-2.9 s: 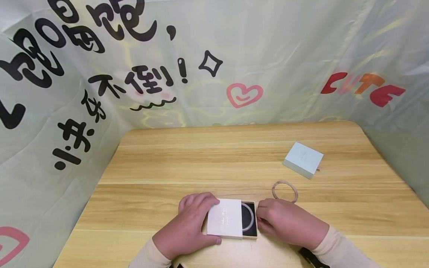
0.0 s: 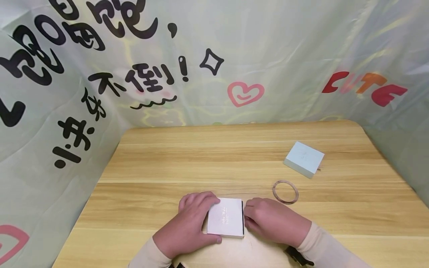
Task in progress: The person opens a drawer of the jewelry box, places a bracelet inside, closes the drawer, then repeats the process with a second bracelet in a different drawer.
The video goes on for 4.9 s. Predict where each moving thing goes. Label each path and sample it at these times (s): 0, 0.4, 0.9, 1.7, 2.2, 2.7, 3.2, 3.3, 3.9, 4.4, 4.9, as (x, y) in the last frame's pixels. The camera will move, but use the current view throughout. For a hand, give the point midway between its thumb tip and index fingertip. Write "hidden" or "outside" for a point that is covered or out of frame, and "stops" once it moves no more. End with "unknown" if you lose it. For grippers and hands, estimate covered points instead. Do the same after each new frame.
pale pink jewelry box: (226, 218) (225, 218) (225, 218) (216, 207) (178, 183) (157, 181) stops
light blue jewelry box: (304, 159) (304, 159) (304, 159) (304, 159) (304, 159) (304, 159) (304, 159) (304, 159) (304, 159) (301, 159) (294, 159)
right hand: (250, 222) (249, 223) (249, 223) (247, 224) (247, 225) (248, 226) (255, 211) (264, 196) (318, 160) (311, 163) (304, 166)

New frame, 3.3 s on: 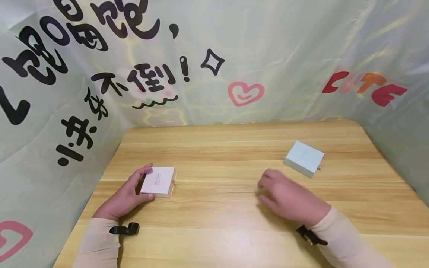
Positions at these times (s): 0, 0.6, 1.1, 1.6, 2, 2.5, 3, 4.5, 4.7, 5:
light blue jewelry box: (304, 159) (304, 159) (301, 158) (293, 158) (274, 167) (251, 190) (235, 215) (232, 219) stops
left hand: (156, 184) (156, 184) (156, 184) (157, 184) (157, 181) (162, 182) (163, 183) (218, 221) stops
right hand: (264, 194) (317, 160) (310, 163) (304, 165) (286, 175) (264, 198) (248, 224) (245, 231) stops

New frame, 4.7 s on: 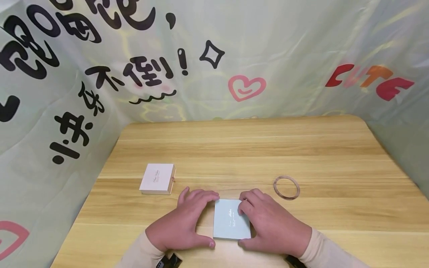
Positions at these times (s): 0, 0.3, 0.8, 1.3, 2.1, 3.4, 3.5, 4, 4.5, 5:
right hand: (245, 230) (245, 230) (255, 230) (258, 225) (262, 223) (273, 223) (274, 222) (279, 223) (283, 224) (285, 225)

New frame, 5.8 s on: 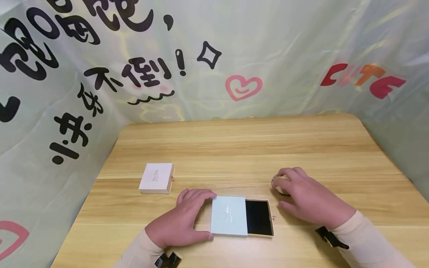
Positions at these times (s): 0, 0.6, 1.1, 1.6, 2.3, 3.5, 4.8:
pinkish bangle bracelet: (284, 185) (282, 185) (281, 186) (280, 186) (277, 190) (273, 199) (262, 212)
right hand: (281, 195) (278, 190) (276, 189) (276, 190) (272, 193) (269, 201) (258, 214)

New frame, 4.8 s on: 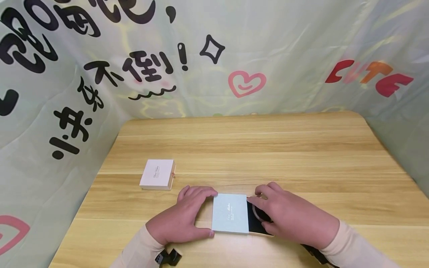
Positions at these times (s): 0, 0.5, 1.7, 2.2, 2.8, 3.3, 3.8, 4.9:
pinkish bangle bracelet: (265, 211) (260, 213) (258, 214) (258, 215) (258, 215) (251, 214) (250, 214) hidden
right hand: (260, 212) (258, 214) (258, 217) (268, 207) (277, 217) (271, 217) (264, 216) (255, 215)

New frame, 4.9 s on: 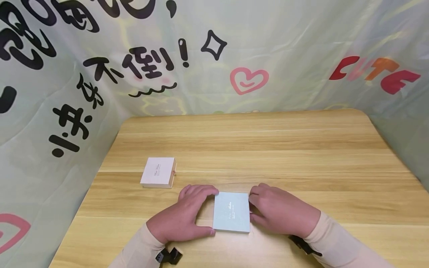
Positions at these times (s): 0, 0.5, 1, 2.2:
light blue jewelry box: (232, 212) (232, 212) (231, 212) (196, 175)
left hand: (220, 214) (220, 214) (221, 213) (188, 174)
right hand: (257, 214) (256, 212) (249, 218) (214, 177)

